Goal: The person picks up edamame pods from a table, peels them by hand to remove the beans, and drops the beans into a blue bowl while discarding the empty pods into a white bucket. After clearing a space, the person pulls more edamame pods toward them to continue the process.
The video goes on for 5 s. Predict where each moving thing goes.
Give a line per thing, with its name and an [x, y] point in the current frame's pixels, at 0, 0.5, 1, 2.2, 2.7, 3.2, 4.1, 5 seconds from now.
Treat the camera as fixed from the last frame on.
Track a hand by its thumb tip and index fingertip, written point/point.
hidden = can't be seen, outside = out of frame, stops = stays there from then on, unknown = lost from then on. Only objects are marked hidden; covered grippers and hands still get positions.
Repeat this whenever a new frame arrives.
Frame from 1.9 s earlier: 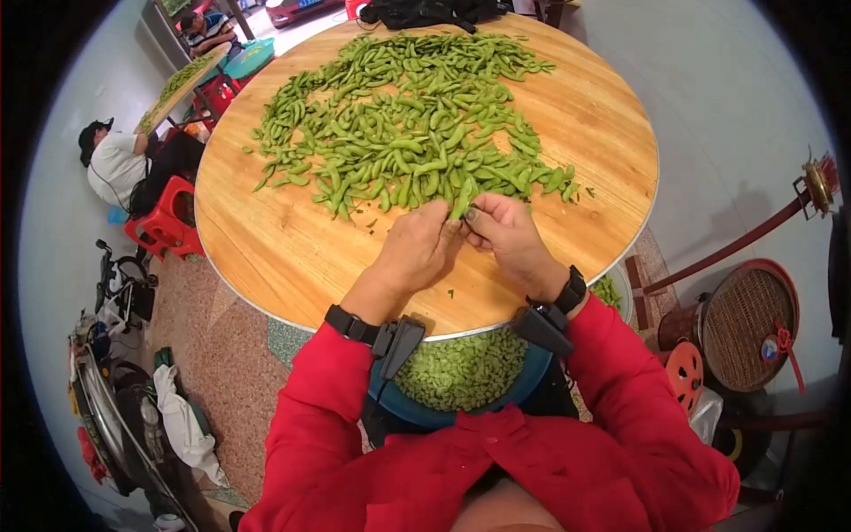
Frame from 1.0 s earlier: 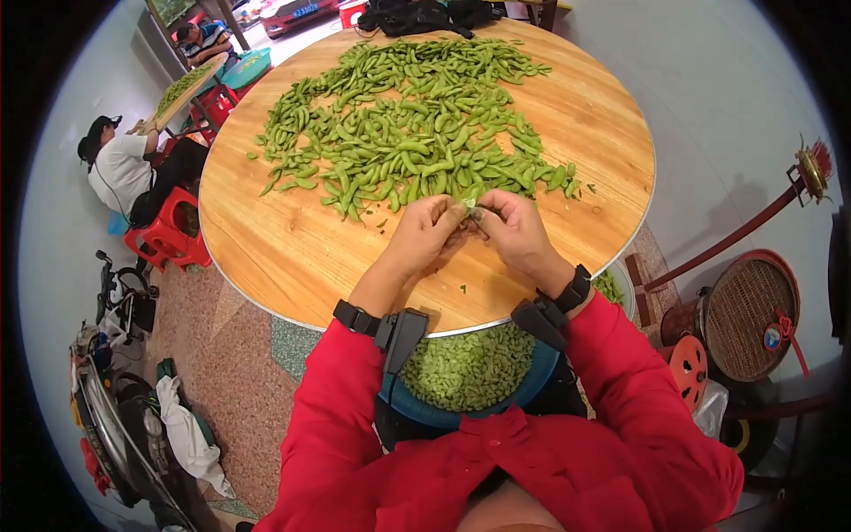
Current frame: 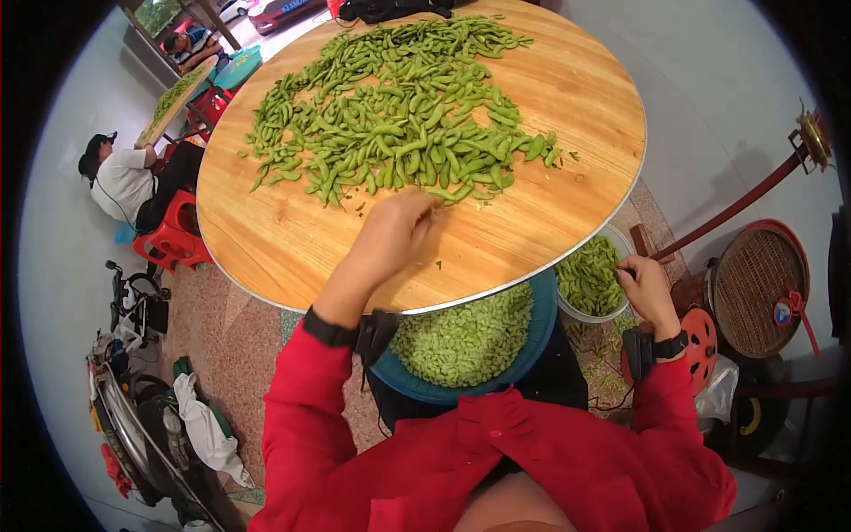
green edamame pod: [457, 194] [442, 182] [447, 186] [443, 186] [440, 203] [436, 182] hidden hidden
left hand: [430, 221]/[435, 205] [439, 188]/[439, 190] [435, 187]/[433, 190] [427, 175]/[436, 198] [435, 183]/[439, 196] [437, 187]/[437, 187] [334, 245]/[342, 246] [444, 193]/[438, 188]
right hand: [622, 274]/[621, 269] [506, 220]/[495, 211] [458, 195]/[447, 197] [453, 197]/[449, 199] [450, 202]/[446, 209] [449, 188]/[448, 186] [357, 233]/[359, 227] [498, 209]/[487, 208]

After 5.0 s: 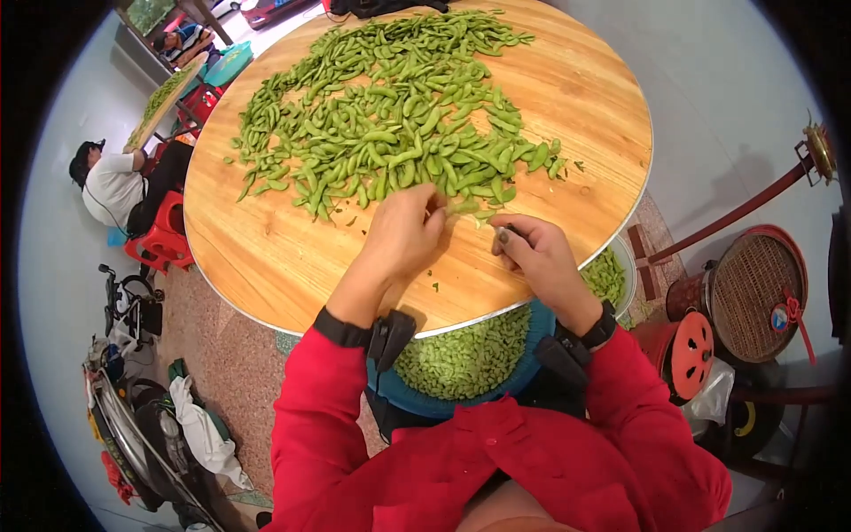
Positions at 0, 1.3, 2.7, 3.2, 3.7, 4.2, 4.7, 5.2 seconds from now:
green edamame pod: [460, 207] [462, 203] [449, 221] [429, 204] [425, 211] [427, 208] [439, 209] [553, 241]
left hand: [442, 212]/[436, 206] [451, 219]/[437, 218] [457, 225]/[439, 229] [429, 199]/[430, 194] [443, 223]/[437, 206] [433, 211]/[432, 199] [438, 216]/[439, 210] [454, 370]/[467, 364]
right hand: [501, 232]/[489, 230] [475, 212]/[463, 215] [460, 230]/[454, 235] [458, 221]/[449, 212] [453, 224]/[442, 214] [450, 220]/[445, 214] [460, 221]/[460, 214] [561, 225]/[559, 215]

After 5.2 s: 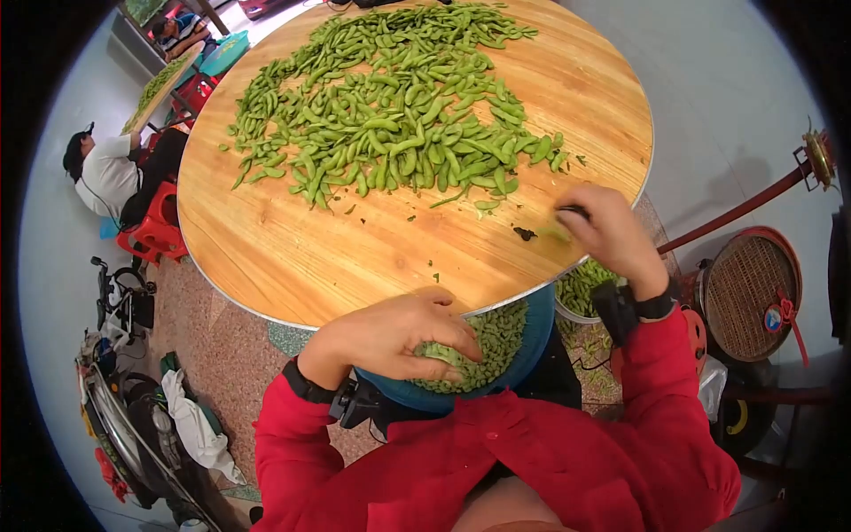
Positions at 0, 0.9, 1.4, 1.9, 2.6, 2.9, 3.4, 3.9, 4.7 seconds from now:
green edamame pod: [556, 233] [573, 222] stops
green edamame pod: hidden [492, 201] [488, 208] [484, 211] [478, 223] hidden hidden hidden hidden
left hand: [459, 362]/[472, 355] [480, 203]/[483, 192] [478, 217]/[478, 203] [474, 216]/[473, 212] [458, 235]/[461, 228] [461, 354]/[465, 341] [386, 263]/[387, 259] [447, 188]/[432, 184] [461, 218]/[456, 205]
right hand: [566, 217]/[564, 207] [545, 233]/[542, 230] [498, 215]/[488, 224] [494, 216]/[486, 219] [493, 231]/[490, 225] [523, 217]/[528, 197] [443, 270]/[435, 263] [570, 239]/[564, 225] [482, 210]/[471, 212]

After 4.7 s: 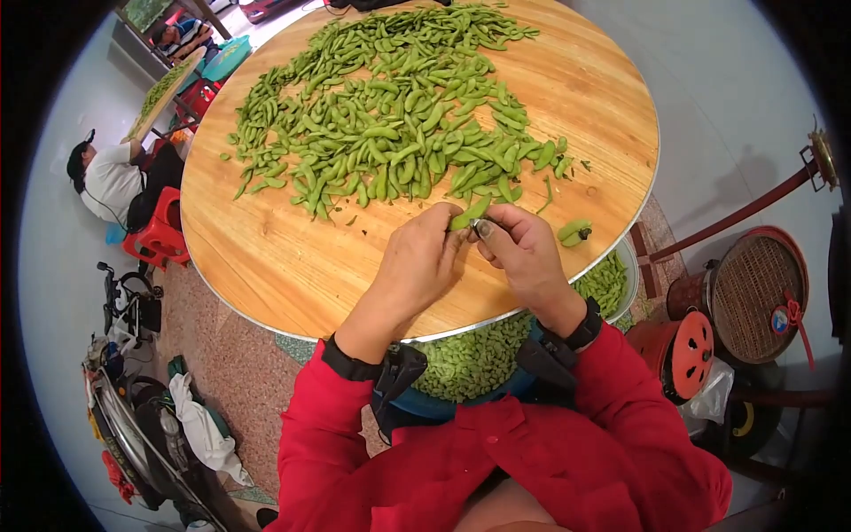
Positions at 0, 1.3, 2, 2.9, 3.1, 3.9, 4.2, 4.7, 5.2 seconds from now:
green edamame pod: [471, 213] [470, 212] [454, 214] [551, 224] [544, 215] stops
green edamame pod: hidden hidden hidden hidden [474, 177] [471, 215] [469, 217] [476, 225] [461, 228]
left hand: [461, 232]/[456, 218] [468, 234]/[457, 229] [462, 215]/[459, 231] [467, 303]/[468, 285] [475, 175]/[463, 167] [458, 230]/[458, 217] [462, 235]/[454, 225] [467, 245]/[456, 240] [438, 208]/[449, 243]
right hand: [482, 224]/[471, 225] [481, 229]/[473, 234] [472, 229]/[466, 234] [597, 225]/[595, 216] [558, 239]/[553, 236] [494, 227]/[478, 229] [493, 227]/[478, 232] [493, 231]/[482, 235] [482, 234]/[473, 237]

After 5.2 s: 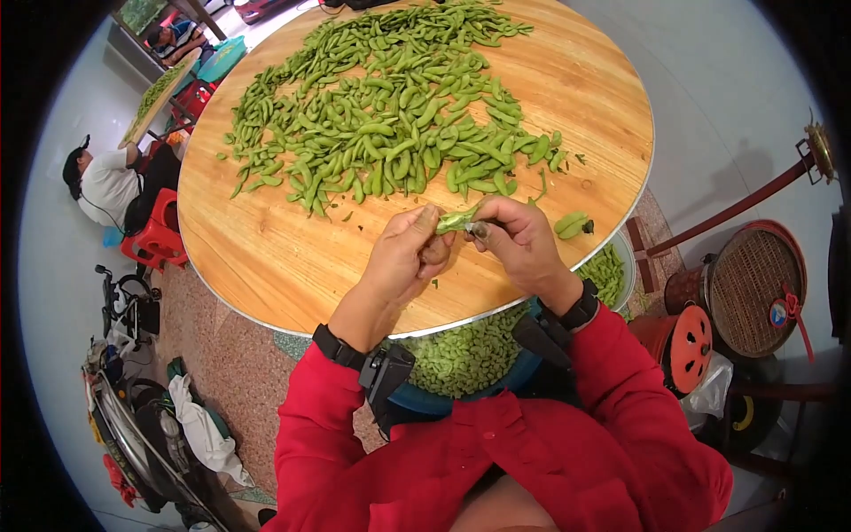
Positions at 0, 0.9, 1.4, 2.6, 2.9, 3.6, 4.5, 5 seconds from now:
green edamame pod: [456, 221] [457, 231] [446, 243] [581, 233] stops
green edamame pod: hidden hidden hidden [490, 195] [477, 215] [475, 219] [451, 218] [431, 245]
left hand: [433, 201]/[444, 235] [460, 233]/[465, 247] [448, 247]/[459, 250] [477, 204]/[475, 194] [473, 227]/[471, 211] [471, 244]/[456, 237] [460, 225]/[448, 230] [423, 234]/[440, 237]
right hand: [476, 227]/[467, 229] [478, 243]/[472, 243] [472, 253]/[467, 249] [525, 222]/[508, 219] [503, 217]/[490, 225] [494, 231]/[481, 242] [473, 241]/[462, 240] [451, 249]/[434, 235]

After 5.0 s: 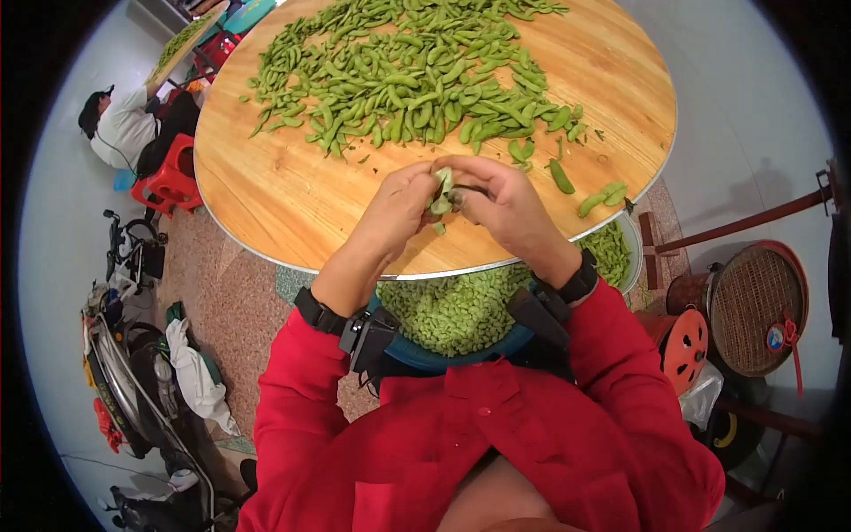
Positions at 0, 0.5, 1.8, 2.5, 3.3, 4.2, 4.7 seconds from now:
green edamame pod: [443, 190] [550, 198] [575, 220] stops
green edamame pod: hidden hidden hidden [492, 201] [462, 212] [601, 203] [569, 192]
green edamame pod: hidden hidden hidden [553, 170] [553, 170] [558, 169] [532, 163]
left hand: [437, 173]/[452, 180] [444, 215]/[442, 216] [552, 185]/[552, 172] [484, 216]/[485, 192] [452, 211]/[456, 230] [551, 175]/[559, 165] [534, 160]/[529, 179]
right hand: [462, 191]/[446, 178] [573, 182]/[560, 179] [615, 238]/[602, 231] [513, 213]/[497, 216] [473, 223]/[466, 225] [610, 206]/[605, 182] [593, 182]/[593, 166]

